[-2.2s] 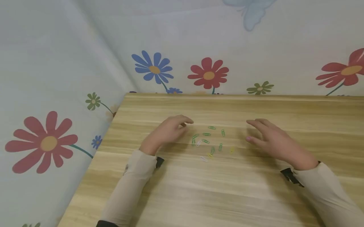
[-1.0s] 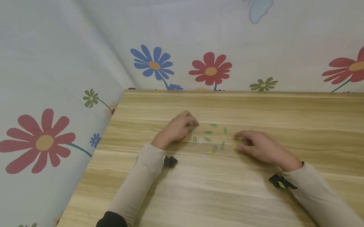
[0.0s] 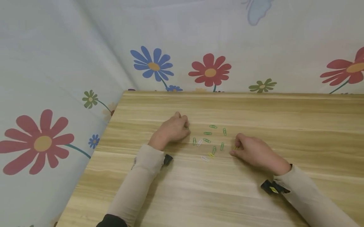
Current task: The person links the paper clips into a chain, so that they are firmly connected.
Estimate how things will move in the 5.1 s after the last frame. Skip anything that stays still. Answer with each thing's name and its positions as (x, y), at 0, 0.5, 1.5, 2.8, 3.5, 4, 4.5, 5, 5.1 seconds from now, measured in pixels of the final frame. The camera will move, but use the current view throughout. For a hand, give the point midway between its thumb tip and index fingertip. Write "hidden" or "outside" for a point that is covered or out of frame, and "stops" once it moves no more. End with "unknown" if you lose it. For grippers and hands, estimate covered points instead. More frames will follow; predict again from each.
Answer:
green paper clip: hidden hidden hidden hidden (200, 115) (207, 106) (211, 106) (213, 108) (214, 109)
yellow paper clip: hidden hidden hidden hidden (225, 112) (218, 109) (215, 111) (222, 105) (222, 105)
left hand: (185, 129) (183, 130) (181, 132) (179, 125) (194, 120) (201, 112) (203, 112) (205, 115) (205, 115)
right hand: (229, 149) (230, 150) (231, 149) (231, 148) (222, 115) (215, 113) (215, 114) (222, 107) (223, 107)

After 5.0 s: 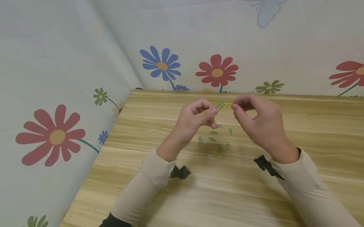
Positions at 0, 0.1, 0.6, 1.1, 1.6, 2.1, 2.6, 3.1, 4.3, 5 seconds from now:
green paper clip: (220, 107) (221, 107) (218, 119) hidden hidden hidden hidden hidden hidden hidden
yellow paper clip: (229, 104) (229, 104) (224, 115) (225, 115) (217, 104) (217, 105) (218, 108) (219, 111) (220, 123) (221, 126)
green paper clip: (230, 131) (230, 131) (230, 131) (230, 131) (230, 131) (229, 130) (232, 133) (231, 133) (227, 125) (224, 122)
left hand: (212, 113) (212, 114) (218, 114) (216, 121) (207, 112) (207, 112) (208, 115) (209, 117) (209, 128) (211, 129)
right hand: (229, 106) (230, 106) (226, 114) (225, 114) (225, 111) (225, 127) (226, 133) (226, 134) (224, 129) (224, 127)

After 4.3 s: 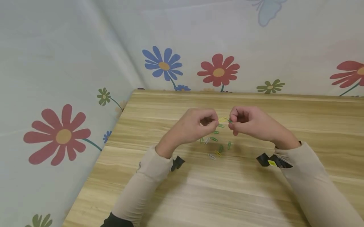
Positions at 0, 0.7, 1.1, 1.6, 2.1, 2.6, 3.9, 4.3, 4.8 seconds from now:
yellow paper clip: (223, 120) (224, 123) (226, 122) (227, 120) (221, 118) (222, 119) (202, 111) (201, 109) (204, 110)
green paper clip: (230, 121) (227, 118) (228, 121) (231, 123) (226, 124) (230, 126) (211, 117) (211, 109) (214, 110)
left hand: (212, 125) (214, 126) (218, 125) (218, 123) (211, 118) (214, 120) (203, 116) (205, 113) (208, 115)
right hand: (227, 126) (227, 124) (228, 126) (227, 123) (221, 124) (224, 122) (225, 138) (225, 143) (226, 147)

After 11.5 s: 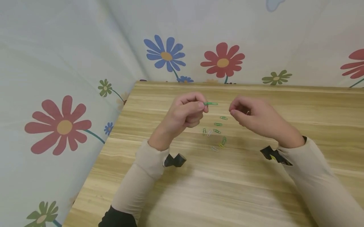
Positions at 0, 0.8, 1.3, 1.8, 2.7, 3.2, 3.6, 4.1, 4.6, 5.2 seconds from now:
green paper clip: (212, 103) (206, 92) (206, 92) (207, 95) (205, 93) (209, 96) (224, 113) (225, 115) (221, 108) (224, 115)
yellow paper clip: (222, 146) (222, 146) hidden hidden hidden (233, 111) (236, 107) (231, 110) (228, 111) (232, 111)
left hand: (201, 109) (195, 102) (195, 102) (197, 104) (196, 103) (201, 105) (214, 119) (217, 122) (212, 112) (218, 121)
right hand: (225, 114) (219, 139) (215, 143) (218, 147) (220, 137) (228, 119) (229, 117) (226, 120) (223, 120) (235, 115)

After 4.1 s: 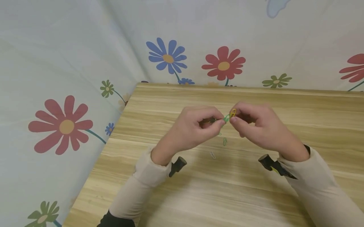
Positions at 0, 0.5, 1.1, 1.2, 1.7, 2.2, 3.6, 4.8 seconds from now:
green paper clip: (226, 118) (222, 111) (225, 118) (224, 117) hidden hidden hidden hidden
yellow paper clip: (233, 113) (229, 114) (233, 114) (233, 115) (225, 115) (215, 103) (216, 105) (224, 115)
green paper clip: (225, 141) (225, 141) (225, 141) (225, 141) (225, 141) (225, 141) (230, 115) (229, 115)
left hand: (219, 125) (213, 115) (219, 124) (218, 123) (211, 120) (203, 112) (206, 111) (214, 118)
right hand: (227, 122) (225, 123) (236, 118) (236, 119) (229, 120) (219, 132) (227, 118) (227, 119)

